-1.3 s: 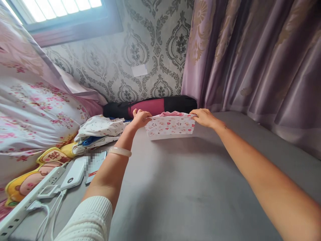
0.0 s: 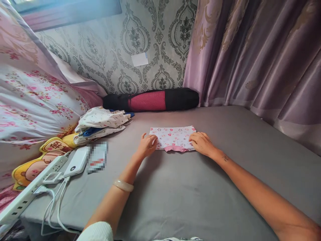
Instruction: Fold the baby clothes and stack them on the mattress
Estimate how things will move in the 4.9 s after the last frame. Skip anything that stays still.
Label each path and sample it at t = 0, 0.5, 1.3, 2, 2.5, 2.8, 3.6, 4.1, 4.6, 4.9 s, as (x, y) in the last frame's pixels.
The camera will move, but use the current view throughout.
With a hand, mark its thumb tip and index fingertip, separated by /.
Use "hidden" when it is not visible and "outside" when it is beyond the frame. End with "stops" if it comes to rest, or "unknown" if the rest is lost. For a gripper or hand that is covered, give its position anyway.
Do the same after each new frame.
left hand: (155, 142)/(159, 141) (172, 135)/(172, 129) (168, 132)/(166, 129) (158, 133)/(156, 130) (158, 133)/(156, 130) (159, 132)/(157, 129) (163, 134)/(160, 130) (164, 133)/(160, 130) (168, 135)/(164, 131) (169, 134)/(165, 130)
right hand: (193, 141)/(187, 142) (174, 136)/(172, 130) (180, 133)/(180, 128) (187, 132)/(189, 128) (188, 132)/(190, 128) (186, 131)/(188, 127) (183, 133)/(185, 128) (182, 133)/(184, 128) (180, 135)/(181, 130) (178, 135)/(179, 129)

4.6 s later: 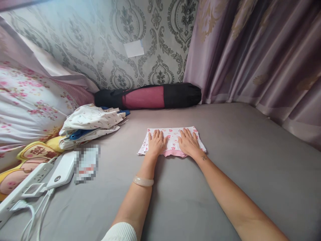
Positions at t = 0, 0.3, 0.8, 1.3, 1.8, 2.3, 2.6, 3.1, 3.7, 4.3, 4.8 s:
left hand: (167, 137)/(163, 132) (168, 136)/(164, 131) (171, 138)/(168, 133) (153, 134)/(155, 132) (144, 130)/(147, 132) (143, 130)/(145, 131) (141, 130)/(143, 130) (138, 129)/(140, 129) (138, 130)/(138, 130) (137, 131)/(136, 130) (140, 129)/(140, 129)
right hand: (180, 137)/(181, 131) (178, 137)/(179, 130) (176, 140)/(176, 133) (165, 138)/(168, 131) (162, 137)/(165, 131) (160, 138)/(162, 131) (155, 137)/(157, 131) (152, 136)/(154, 130) (148, 136)/(150, 130) (145, 138)/(146, 131) (160, 139)/(161, 132)

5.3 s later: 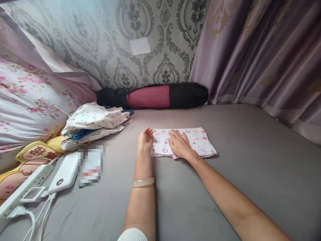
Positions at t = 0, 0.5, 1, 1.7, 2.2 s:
left hand: (149, 129)/(149, 128) (160, 130)/(160, 130) (160, 130)/(161, 129) (170, 132)/(171, 131) (176, 139)/(176, 135)
right hand: (170, 139)/(170, 133) (177, 138)/(177, 131) (185, 136)/(185, 130) (191, 135)/(192, 130) (195, 133)/(198, 128)

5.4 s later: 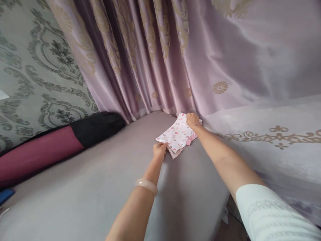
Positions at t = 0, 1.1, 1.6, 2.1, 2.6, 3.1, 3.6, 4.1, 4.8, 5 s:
white baby top with pink print and pink collar: (178, 135) (147, 157) stops
cream patterned baby cardigan: outside outside outside outside outside outside outside outside (52, 180) (78, 169)
left hand: (169, 142)/(168, 145) (110, 208)/(111, 195) (92, 230)/(90, 214) (93, 227)/(90, 212) (86, 227)/(87, 213) outside unknown

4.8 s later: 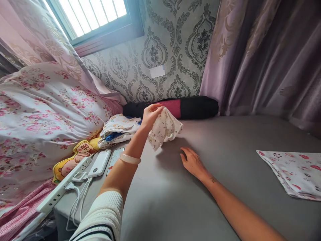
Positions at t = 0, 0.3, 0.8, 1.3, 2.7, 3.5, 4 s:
cream patterned baby cardigan: (164, 128) (175, 130) (181, 137) (192, 145) (188, 147) stops
left hand: (165, 107)/(163, 106) (178, 117)/(177, 109) (166, 126)/(166, 122) (178, 135)/(179, 134) (189, 157)/(185, 156) (187, 151)/(182, 148) (181, 155)/(183, 157)
right hand: (183, 154)/(179, 148) (185, 146)/(181, 142) (204, 131)/(206, 132) (215, 138)/(216, 138) (205, 138)/(202, 138) (201, 141)/(200, 141) (201, 140)/(200, 141)

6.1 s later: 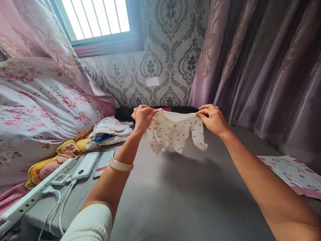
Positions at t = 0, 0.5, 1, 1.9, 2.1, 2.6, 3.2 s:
cream patterned baby cardigan: (174, 131) (179, 136) (178, 138) (175, 134) (177, 134) (176, 136) (172, 150)
left hand: (159, 111)/(157, 113) (158, 123)/(157, 125) (162, 120)/(162, 122) unknown
right hand: (195, 115)/(195, 117) (200, 128)/(198, 131) (196, 125)/(195, 128) (195, 114)/(195, 116) (196, 112)/(195, 114) (197, 112)/(194, 113) (212, 130)/(205, 127)

